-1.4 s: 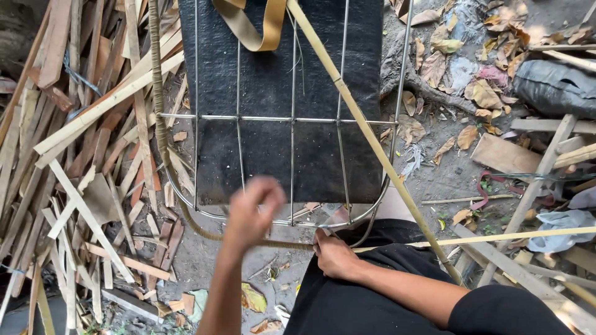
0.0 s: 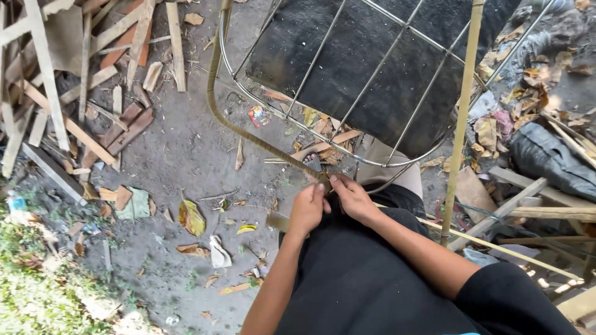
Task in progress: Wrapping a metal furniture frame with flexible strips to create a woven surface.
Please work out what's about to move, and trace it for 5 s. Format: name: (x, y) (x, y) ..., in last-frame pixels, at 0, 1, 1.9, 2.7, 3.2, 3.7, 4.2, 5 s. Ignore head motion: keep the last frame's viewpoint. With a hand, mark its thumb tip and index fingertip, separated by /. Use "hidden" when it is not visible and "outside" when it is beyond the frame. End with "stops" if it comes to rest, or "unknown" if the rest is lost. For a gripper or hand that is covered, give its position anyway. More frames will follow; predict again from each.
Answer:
tan flexible wrapping strip: (317, 182) (311, 191) (332, 163) (308, 153) (320, 184) (321, 211) (324, 172) (324, 190)
left hand: (322, 184)/(328, 200) (303, 194)/(301, 211) (321, 174)/(314, 170) (319, 176)/(295, 153) (326, 189)/(322, 205) (322, 184)/(325, 196) (332, 166)/(327, 162) (319, 197)/(330, 208)
right hand: (334, 175)/(327, 180) (329, 175)/(329, 180) (332, 178)/(328, 184) (331, 180)/(326, 174) (332, 179)/(323, 172) (329, 183)/(326, 173) (334, 164)/(335, 168) (339, 195)/(339, 173)

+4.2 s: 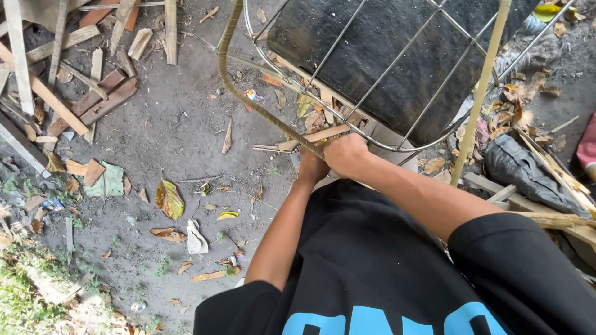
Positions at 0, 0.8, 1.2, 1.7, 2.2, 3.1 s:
tan flexible wrapping strip: (321, 158) (321, 175) (325, 179) (332, 167) (336, 192) (328, 189)
left hand: (328, 153)/(323, 149) (315, 181)/(325, 194) (321, 170)/(318, 186) (348, 161)/(348, 159) (339, 173)/(342, 181) (329, 176)/(324, 184)
right hand: (333, 150)/(334, 154) (340, 180)/(341, 157) (347, 173)/(334, 157) (341, 163)/(347, 167) (337, 217)/(341, 206) (336, 177)/(335, 182)

